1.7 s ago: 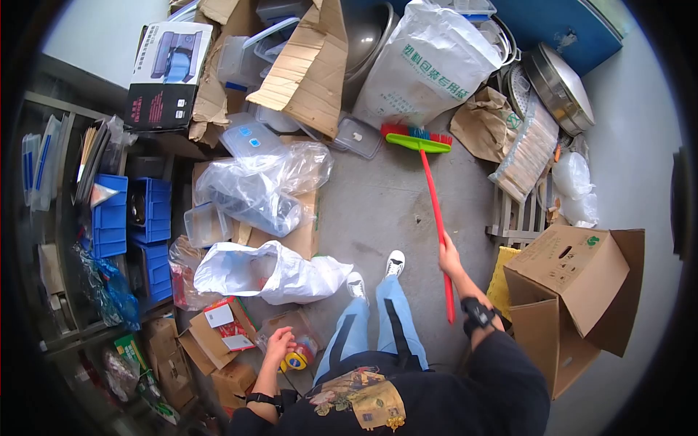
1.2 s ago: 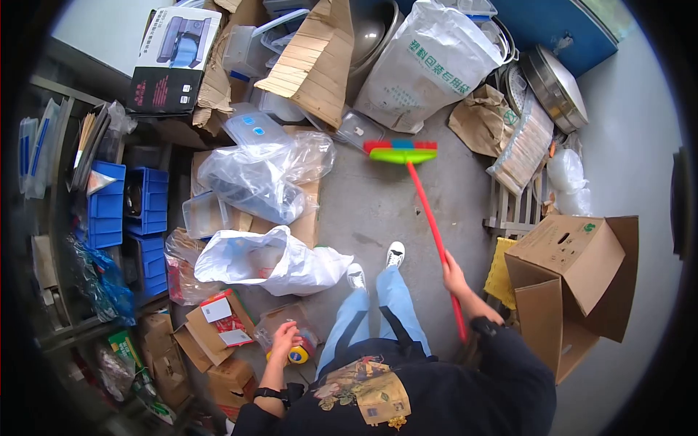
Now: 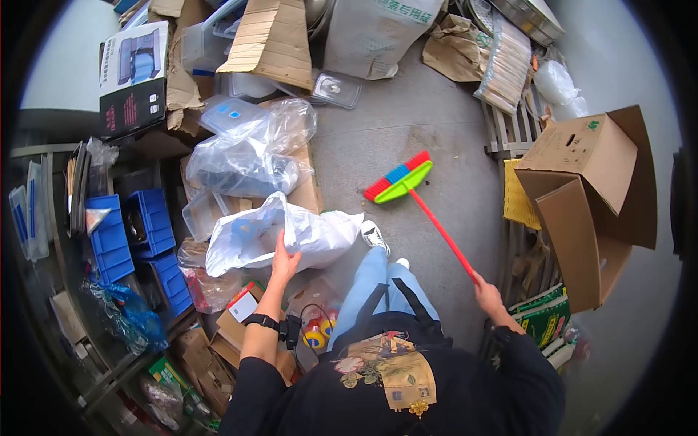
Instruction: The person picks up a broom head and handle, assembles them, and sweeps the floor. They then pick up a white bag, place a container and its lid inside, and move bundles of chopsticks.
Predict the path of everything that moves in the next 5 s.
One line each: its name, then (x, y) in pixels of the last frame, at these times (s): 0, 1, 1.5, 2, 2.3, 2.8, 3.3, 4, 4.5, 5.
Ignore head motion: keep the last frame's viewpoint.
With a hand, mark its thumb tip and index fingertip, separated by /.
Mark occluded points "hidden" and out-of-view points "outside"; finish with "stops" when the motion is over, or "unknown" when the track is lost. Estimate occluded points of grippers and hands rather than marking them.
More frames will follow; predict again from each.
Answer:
red-handled broom with green head: (436, 222) (479, 255) (464, 270) (405, 207) (420, 250) (433, 274) (385, 257) (284, 195) (234, 234) (216, 236)
white woven sack with blue print: (281, 237) (296, 244) (294, 244) (287, 262) (285, 269) (264, 261) (294, 296) (277, 290) (273, 292) (296, 304)
left hand: (298, 252)/(285, 232) (301, 273)/(283, 262) (300, 275)/(288, 271) (319, 315)/(308, 303) (335, 327)/(328, 313) (270, 316)/(266, 304) (308, 361)/(304, 359) (306, 353)/(305, 355) (301, 355)/(302, 356) (289, 351)/(286, 355)
right hand: (478, 286)/(476, 272) (495, 325)/(497, 315) (475, 329)/(478, 319) (445, 263)/(442, 249) (469, 295)/(466, 283) (466, 329)/(469, 316) (417, 308)/(422, 290) (242, 185)/(236, 189) (226, 261)/(233, 243) (306, 282)/(298, 283)

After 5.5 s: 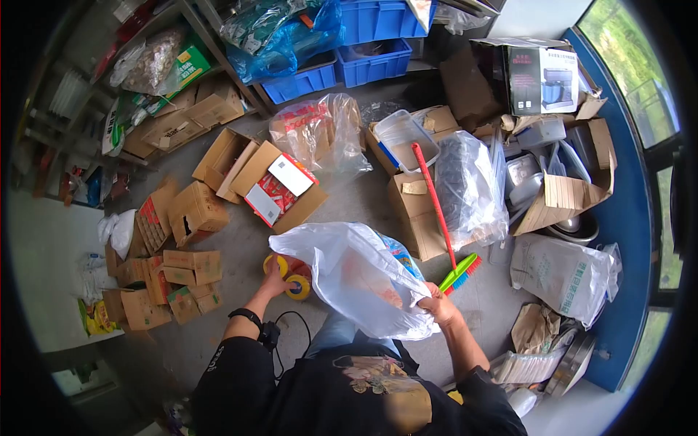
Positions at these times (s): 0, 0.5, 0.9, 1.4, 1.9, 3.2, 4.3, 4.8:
red-handled broom with green head: (441, 218) (441, 218) (441, 218) (441, 218) (441, 218) (441, 218) (441, 218) (452, 210)
white woven sack with blue print: (360, 278) (392, 266) (332, 163) (319, 50) (441, 36) (487, 76) (480, 80) (478, 79)
left hand: (292, 277)/(280, 254) (371, 247)/(378, 211) (303, 141)/(301, 127) (277, 29)/(275, 31) (393, 4)/(394, 10) (469, 55)/(472, 53) (480, 95)/(483, 94) (414, 134)/(418, 136)
right hand: (418, 307)/(404, 293) (450, 267)/(444, 231) (426, 142)/(411, 124) (432, 36)/(432, 31) (541, 42)/(543, 40) (522, 170)/(522, 175) (425, 188)/(417, 207) (417, 193)/(407, 211)

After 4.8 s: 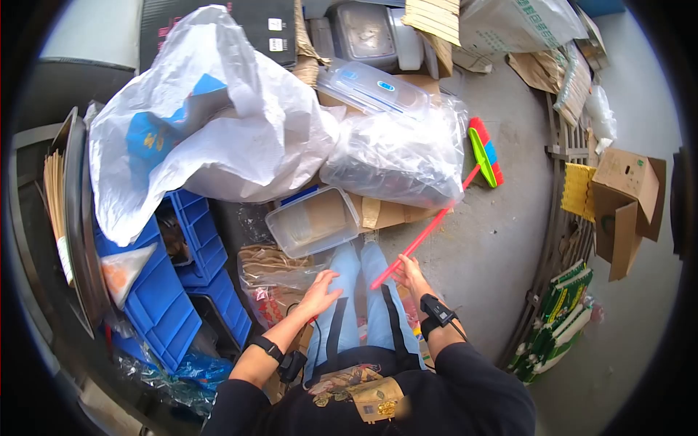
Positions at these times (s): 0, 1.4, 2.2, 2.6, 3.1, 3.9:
red-handled broom with green head: (434, 223) (435, 208) (441, 212) (486, 235) (547, 255) (610, 205)
clear plastic lids with blue sticker: (376, 88) (374, 82) (377, 98) (499, 189) (557, 282) (605, 159)
left hand: (340, 292)/(337, 274) (383, 281)/(379, 271) (386, 286)/(379, 278) (440, 294)/(434, 282) (469, 318)/(466, 306) (579, 258)/(572, 247)
right hand: (399, 255)/(411, 257) (421, 89)/(420, 93) (418, 113)/(414, 110) (538, 233)/(528, 222) (557, 318)/(555, 310) (625, 201)/(618, 190)

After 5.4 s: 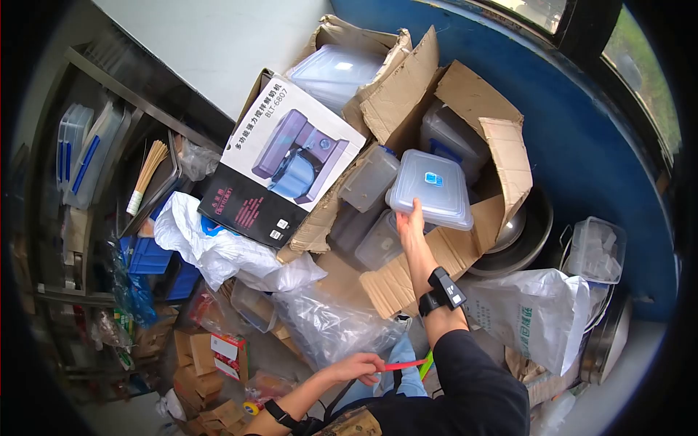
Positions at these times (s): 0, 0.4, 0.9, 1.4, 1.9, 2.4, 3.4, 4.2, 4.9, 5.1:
red-handled broom with green head: (408, 364) (407, 352) (409, 367) (416, 384) (408, 363) (403, 361) (407, 357) (411, 389) (407, 373) (420, 365)
small clear lid with blue rim: (431, 305) (431, 305) (431, 305) (431, 305) (431, 305) (431, 305) (433, 308) (458, 306) (434, 169) (434, 169)
left hand: (374, 370)/(383, 370) (375, 361)/(383, 362) (374, 366)/(371, 369) (367, 377)/(361, 380) (357, 338)/(356, 341) (358, 331)/(357, 335) (358, 332)/(356, 336) (382, 386)/(388, 384) (378, 373)/(385, 371) (376, 361)/(381, 362)
right hand: (418, 198)/(415, 202) (412, 193)/(404, 191) (409, 371)/(403, 375) (411, 374)/(406, 376) (440, 335)/(439, 334) (429, 321)/(431, 319) (440, 324)/(439, 324) (468, 354)/(464, 349) (432, 274)/(420, 270) (454, 322)/(451, 319)

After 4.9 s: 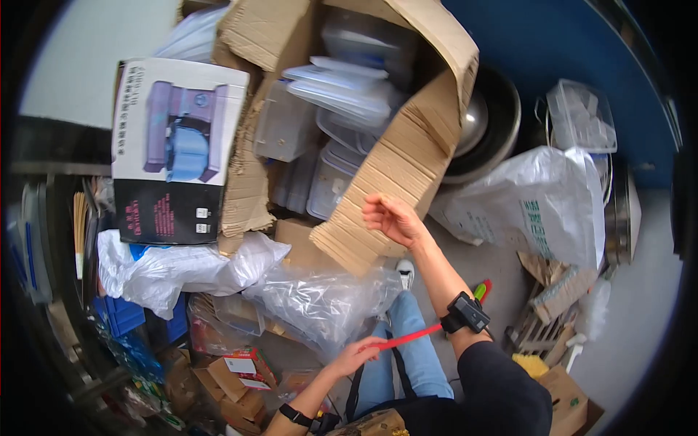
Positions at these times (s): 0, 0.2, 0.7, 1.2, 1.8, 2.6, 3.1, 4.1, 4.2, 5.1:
red-handled broom with green head: (414, 336) (428, 317) (407, 307) (407, 304) (410, 305) (411, 295) (428, 296) (441, 370) (434, 369) (360, 371)
large clear lid with blue rim: (424, 207) (424, 207) (424, 207) (417, 208) (417, 216) (417, 227) (442, 256) (417, 212) (388, 162) (175, 39)
left hand: (378, 349)/(386, 343) (369, 334)/(377, 331) (333, 292)/(342, 300) (331, 283)/(340, 292) (333, 292)/(343, 299) (344, 291)/(352, 295) (359, 297)/(363, 301) (403, 368)/(407, 359) (394, 363)/(398, 353) (319, 363)/(331, 361)
right hand: (387, 197)/(369, 197) (450, 247)/(445, 245) (415, 242)/(415, 242) (409, 238)/(410, 238) (417, 243)/(415, 241) (416, 246)/(415, 246) (466, 274)/(464, 276) (499, 300)/(494, 283) (480, 258)/(478, 237) (171, 37)/(174, 45)

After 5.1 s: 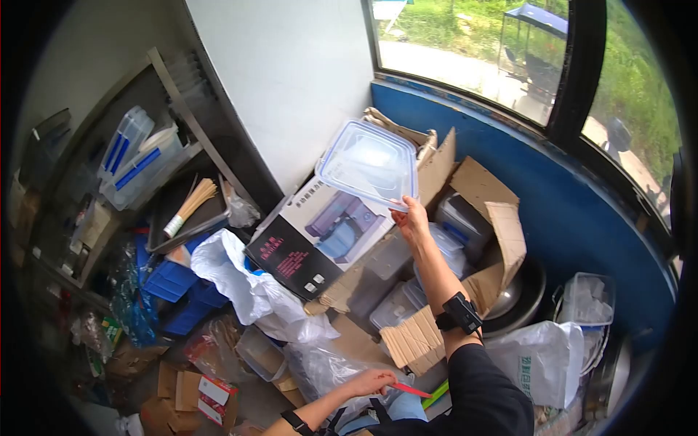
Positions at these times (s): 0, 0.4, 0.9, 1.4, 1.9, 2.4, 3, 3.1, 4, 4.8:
red-handled broom with green head: (412, 390) (413, 379) (423, 429) outside outside outside outside outside outside outside
left hand: (394, 380)/(396, 383) (395, 371)/(397, 375) outside (266, 424)/(269, 423) outside outside outside outside outside/(260, 435) outside
right hand: (405, 195)/(400, 196) (398, 247)/(387, 246) (431, 417)/(428, 415) outside outside outside outside outside unknown

